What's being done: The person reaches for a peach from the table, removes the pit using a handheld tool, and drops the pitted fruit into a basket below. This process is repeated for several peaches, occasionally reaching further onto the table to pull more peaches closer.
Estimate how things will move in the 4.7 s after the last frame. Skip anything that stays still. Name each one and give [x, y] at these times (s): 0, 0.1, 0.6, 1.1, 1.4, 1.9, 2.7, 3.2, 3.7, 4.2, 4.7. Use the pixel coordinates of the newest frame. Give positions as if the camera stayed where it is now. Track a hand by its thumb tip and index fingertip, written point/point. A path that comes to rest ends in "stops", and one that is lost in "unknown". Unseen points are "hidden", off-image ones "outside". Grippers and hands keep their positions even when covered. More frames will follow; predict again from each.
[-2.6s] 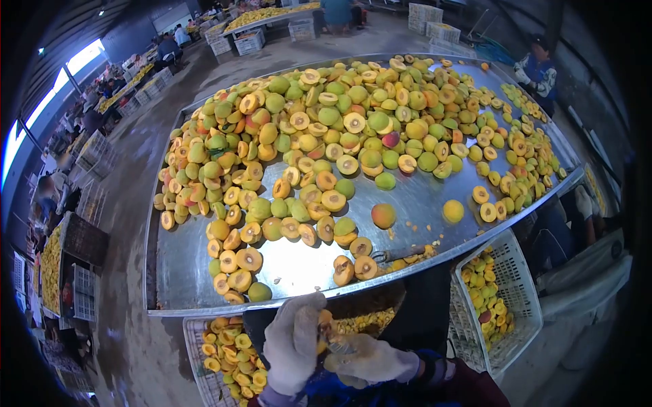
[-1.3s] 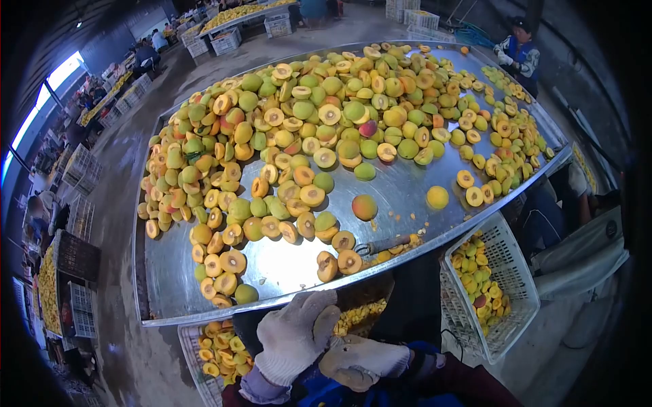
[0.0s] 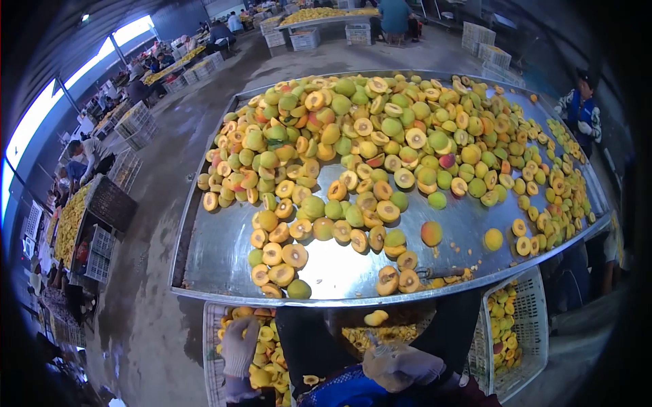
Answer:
metal pitting tool: [371, 341] [367, 343] [357, 338] [374, 326] [371, 320] [379, 329] hidden hidden [384, 336] [368, 335] [372, 332]
yellow peach half: [294, 255] [294, 255] [294, 255] [348, 266] [357, 292] [371, 317] [389, 319] [402, 320] [312, 320] hidden hidden
yellow peach half: [282, 274] [282, 274] [282, 274] [282, 274] [282, 274] [282, 274] [282, 274] [282, 274] [282, 274] [321, 275] [342, 305]
left hand: [255, 326]/[251, 322] [259, 294]/[251, 285] [303, 261]/[295, 246] [353, 269]/[344, 253] [358, 283]/[356, 266] [360, 309]/[365, 287] [411, 336]/[407, 312] [401, 322]/[396, 303] [304, 303]/[309, 299] [323, 284]/[306, 270] [345, 308]/[340, 286]
right hand: [378, 363]/[368, 364] [373, 370]/[366, 370] [361, 360]/[363, 362] [370, 344]/[376, 353] [369, 338]/[375, 344] [372, 352]/[374, 345] [392, 374]/[378, 375] [397, 364]/[388, 373] [388, 352]/[391, 350] [369, 359]/[376, 364] [371, 355]/[375, 347]

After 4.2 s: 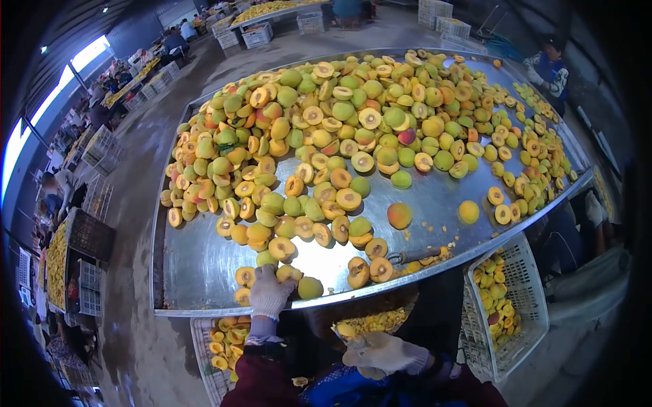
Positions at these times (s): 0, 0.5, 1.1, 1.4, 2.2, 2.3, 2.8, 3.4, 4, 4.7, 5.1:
metal pitting tool: [340, 335] [343, 332] [341, 341] [343, 343] [354, 330] [350, 335] [346, 335] [351, 340] [356, 342] [355, 340] [361, 341]
yellow peach half: [288, 276] [304, 308] [312, 313] [325, 326] [339, 320] [342, 319] [336, 325] [341, 331] [344, 334] [350, 329] [352, 328]
left hand: [292, 284]/[272, 273] [309, 311]/[303, 288] [321, 316]/[307, 290] [322, 333]/[318, 296] [336, 348]/[327, 297] [332, 343]/[326, 297] [309, 315]/[329, 294] [318, 335]/[337, 303] [331, 334]/[342, 304] [339, 323]/[353, 305] [357, 318]/[362, 299]
right hand: [344, 360]/[354, 363] [345, 356]/[350, 346] [349, 362]/[353, 346] [343, 363]/[349, 349] [348, 358]/[349, 341] [346, 361]/[345, 345] [343, 360]/[347, 342] [349, 366]/[344, 357] [352, 372]/[350, 361] [351, 366]/[353, 355] [356, 366]/[367, 379]

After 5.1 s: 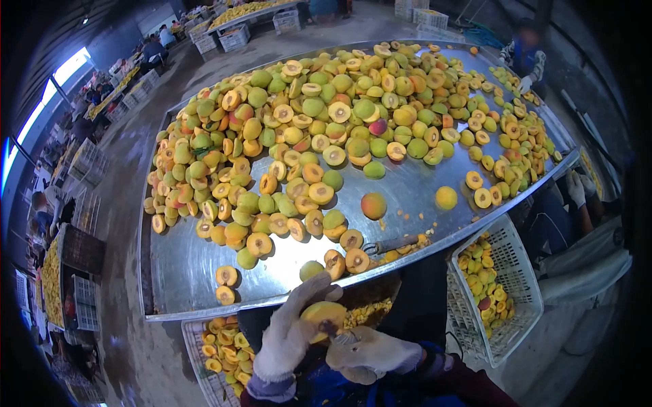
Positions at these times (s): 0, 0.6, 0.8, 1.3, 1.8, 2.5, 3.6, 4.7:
metal pitting tool: [332, 332] [338, 346] [329, 338] [327, 331] [325, 325] [318, 312] [325, 341] [331, 335]
yellow peach half: [324, 319] [339, 332] [336, 324] [323, 317] hidden hidden hidden hidden
yellow peach half: [259, 244] [259, 244] [259, 244] [259, 244] [259, 244] [272, 268] [317, 320] [336, 318]
left hand: [318, 307]/[328, 289] [332, 328]/[338, 311] [309, 310]/[334, 300] [284, 292]/[317, 283] [213, 321]/[212, 314] [276, 264]/[275, 251] [293, 312]/[310, 296] [322, 310]/[333, 296]
right hand: [328, 357]/[342, 370] [348, 346]/[334, 348] [340, 352]/[324, 356] [324, 358]/[314, 364] [329, 354]/[333, 359] [319, 336]/[331, 334] [313, 364]/[324, 367] [342, 351]/[337, 358]

